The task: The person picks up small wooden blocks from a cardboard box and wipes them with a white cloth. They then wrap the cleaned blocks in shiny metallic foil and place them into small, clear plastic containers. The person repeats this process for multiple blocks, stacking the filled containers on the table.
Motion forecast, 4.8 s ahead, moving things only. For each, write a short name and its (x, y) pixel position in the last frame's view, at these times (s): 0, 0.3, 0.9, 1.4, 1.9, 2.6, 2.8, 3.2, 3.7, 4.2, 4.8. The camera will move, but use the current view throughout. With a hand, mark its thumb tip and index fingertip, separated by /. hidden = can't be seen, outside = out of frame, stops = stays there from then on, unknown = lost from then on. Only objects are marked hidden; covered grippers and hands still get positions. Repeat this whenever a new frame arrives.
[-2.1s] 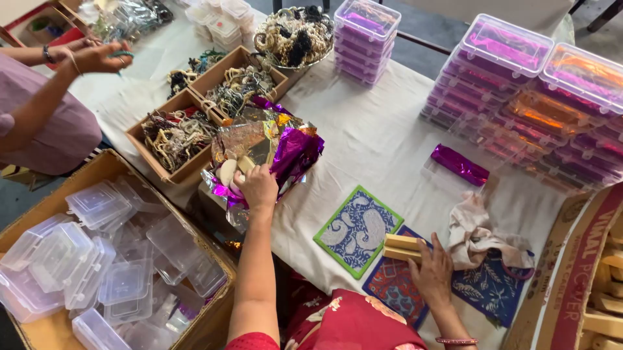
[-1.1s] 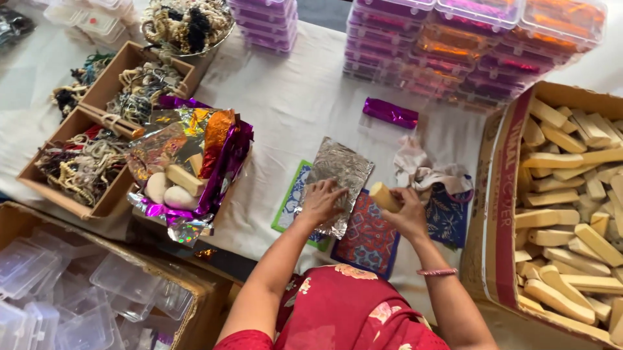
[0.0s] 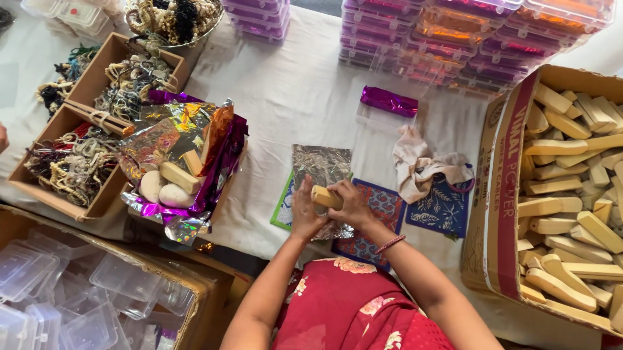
purple and silver foil sheet: (322, 185) (335, 181) (342, 183) (342, 174) (342, 177) (337, 173) (338, 174) stops
small stack of wooden blocks: (326, 198) (329, 197) (342, 197) (344, 193) hidden hidden hidden hidden hidden hidden hidden
left hand: (334, 211)/(303, 176) (337, 219)/(310, 172) (334, 207)/(335, 187) (333, 205)/(337, 188) (335, 197)/(334, 189) (329, 186)/(326, 185) (330, 190)/(325, 186) (340, 197)/(338, 192) (336, 195)/(335, 191) (340, 203)/(339, 190) (348, 201)/(335, 176)
right hand: (330, 207)/(330, 187) (334, 209)/(330, 189) (339, 225)/(345, 191) (359, 199)/(361, 191) (355, 186)/(363, 183) (342, 199)/(339, 187) (344, 203)/(342, 187) (344, 206)/(341, 189) (363, 178)/(366, 180) (352, 202)/(347, 187) (348, 190)/(345, 181)

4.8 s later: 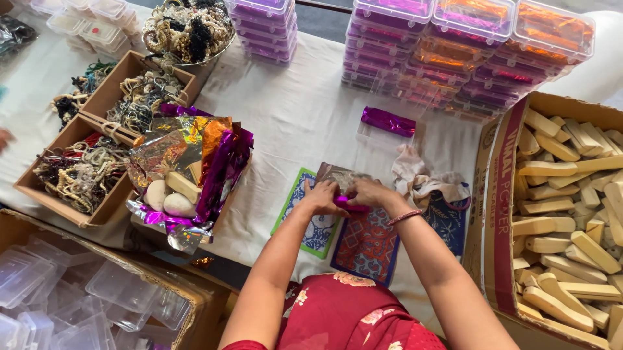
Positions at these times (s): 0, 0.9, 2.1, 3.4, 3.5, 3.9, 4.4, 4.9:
purple and silver foil sheet: (343, 192) (341, 200) (343, 198) (342, 195) (344, 200) (343, 199) (381, 118) (382, 127)
left hand: (348, 216)/(336, 192) (344, 195)/(336, 175) (340, 194)/(336, 191) (332, 199)/(335, 193) (333, 199)/(338, 193) (334, 198)/(339, 195) (343, 202)/(342, 184) (341, 195)/(339, 178)
right hand: (348, 205)/(346, 196) (349, 202)/(355, 195) (349, 206)/(351, 180) (358, 206)/(351, 189) (359, 204)/(350, 191) (351, 215)/(350, 198) (393, 129)/(392, 117) (390, 135)/(389, 123)

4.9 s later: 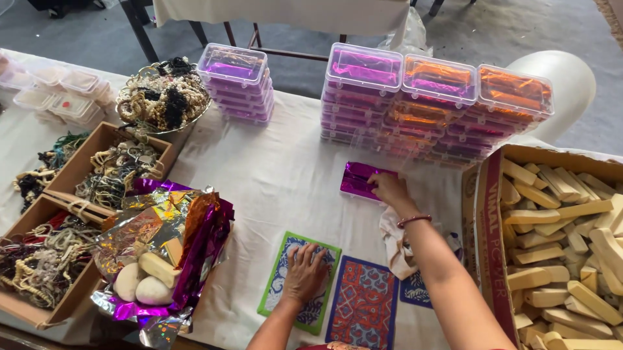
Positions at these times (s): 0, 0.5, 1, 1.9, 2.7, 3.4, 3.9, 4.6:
purple and silver foil sheet: (362, 186) (364, 189) (364, 187) (286, 142) (291, 122) (302, 121) stops
clear plastic container: (368, 182) (367, 185) (365, 184) (286, 140) (291, 119) (301, 118) stops
white cloth: (398, 243) (398, 243) (398, 243) (398, 243) (398, 243) (376, 199) (463, 279) (449, 265)
left hand: (327, 267)/(323, 249) (323, 269)/(320, 254) (324, 267)/(320, 252) (324, 264)/(319, 255) (323, 259)/(322, 254) (327, 257)/(324, 242) (344, 270)/(341, 256) (333, 266)/(327, 254)
right hand: (371, 192)/(369, 181) (368, 178)/(390, 140) (370, 205)/(362, 192) (290, 153)/(283, 143) (289, 132)/(287, 123) (375, 199)/(375, 185) (480, 270)/(488, 252) (600, 278)/(595, 271)

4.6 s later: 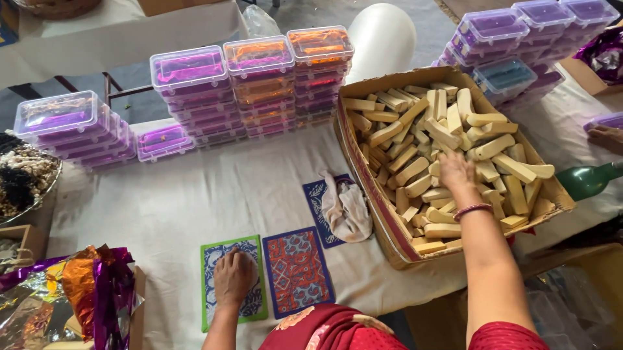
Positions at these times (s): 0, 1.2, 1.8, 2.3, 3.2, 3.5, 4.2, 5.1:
white cloth: (345, 209) (345, 209) (352, 209) (273, 237) (267, 234) (287, 215) (272, 227) (276, 235)
pale wooden block: hidden (432, 153) (264, 247) (271, 238) (286, 221) (273, 229) hidden (264, 256)
left hand: (251, 261)/(242, 254) (251, 259)/(244, 252) (270, 238)/(275, 240) (271, 224)/(284, 213) (262, 236)/(275, 225) (280, 235)/(281, 228) (272, 240)/(280, 231) (265, 237)/(282, 228)
right hand: (447, 165)/(443, 161) (422, 159)/(435, 149) (314, 220)/(325, 193) (266, 246)/(265, 225) (261, 253)/(257, 236) (288, 207)/(283, 207) (266, 233)/(267, 216) (271, 233)/(274, 217)

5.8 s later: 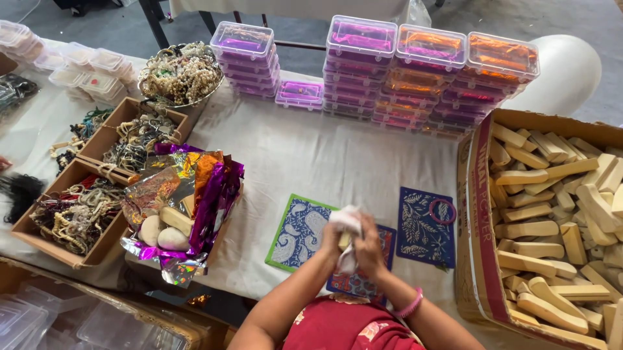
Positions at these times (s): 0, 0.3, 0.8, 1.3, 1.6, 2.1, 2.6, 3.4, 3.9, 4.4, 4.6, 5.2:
white cloth: (348, 229) (350, 208) (359, 205) (358, 207) (386, 198) (372, 203) (381, 225) (359, 234) (390, 211) (367, 224) (353, 210) (373, 240)
pale wooden block: (345, 239) (346, 234) (349, 224) (358, 220) (364, 218) (367, 211) (343, 217) (344, 221) hidden hidden hidden hidden
pale wooden block: hidden hidden hidden hidden hidden hidden (370, 220) (371, 215) (371, 244) (349, 212) (352, 219) (358, 234)
left hand: (342, 213)/(355, 217) (348, 206)/(353, 202) (348, 199)/(355, 194) (353, 202)/(370, 203) (370, 214)/(374, 211) (371, 212)/(371, 204) (348, 232)/(350, 212) (352, 224)/(351, 220) (372, 234)/(373, 218) (359, 220)/(357, 208) (351, 210)/(365, 208) (354, 224)/(348, 214)
right hand: (357, 234)/(350, 216) (351, 217)/(358, 205) (366, 209)/(374, 196) (350, 218)/(359, 202) (390, 187)/(387, 186) (387, 193)/(365, 197) (380, 215)/(389, 206) (353, 239)/(362, 218) (395, 192)/(391, 191) (368, 212)/(368, 212) (350, 212)/(353, 200) (369, 228)/(376, 213)

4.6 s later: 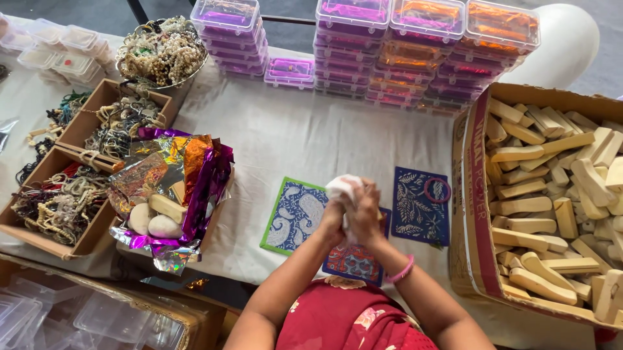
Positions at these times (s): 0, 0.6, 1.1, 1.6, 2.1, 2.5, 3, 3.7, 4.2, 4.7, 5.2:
white cloth: (346, 192) (367, 220) (360, 188) (351, 190) (350, 219) (344, 204) (335, 214) (361, 240) (384, 210) (357, 218) (329, 199)
pale wooden block: hidden hidden hidden hidden (316, 200) (311, 210) (313, 205) (317, 199) (324, 211) (326, 203) hidden
pale wooden block: (345, 200) (351, 215) (349, 223) (346, 232) (321, 200) (317, 211) (319, 206) (321, 200) (329, 214) (329, 201) hidden
pale wooden block: hidden hidden hidden hidden (342, 195) (336, 192) (328, 189) (347, 207) (341, 217) (333, 200) hidden
left hand: (344, 191)/(358, 189) (347, 205)/(341, 196) (356, 192)/(357, 191) (347, 202)/(356, 200) (328, 200)/(319, 193) (332, 189)/(344, 185) (320, 185)/(323, 177) (328, 210)/(315, 187) (337, 216)/(321, 191) (332, 210)/(322, 195) (334, 195)/(351, 194)
right hand: (343, 193)/(345, 181) (362, 209)/(369, 193) (358, 193)/(361, 185) (354, 188)/(361, 174) (345, 205)/(349, 201) (342, 202)/(343, 181) (340, 220)/(335, 206) (355, 223)/(363, 206) (391, 201)/(394, 192) (338, 228)/(347, 204) (329, 202)/(333, 185)

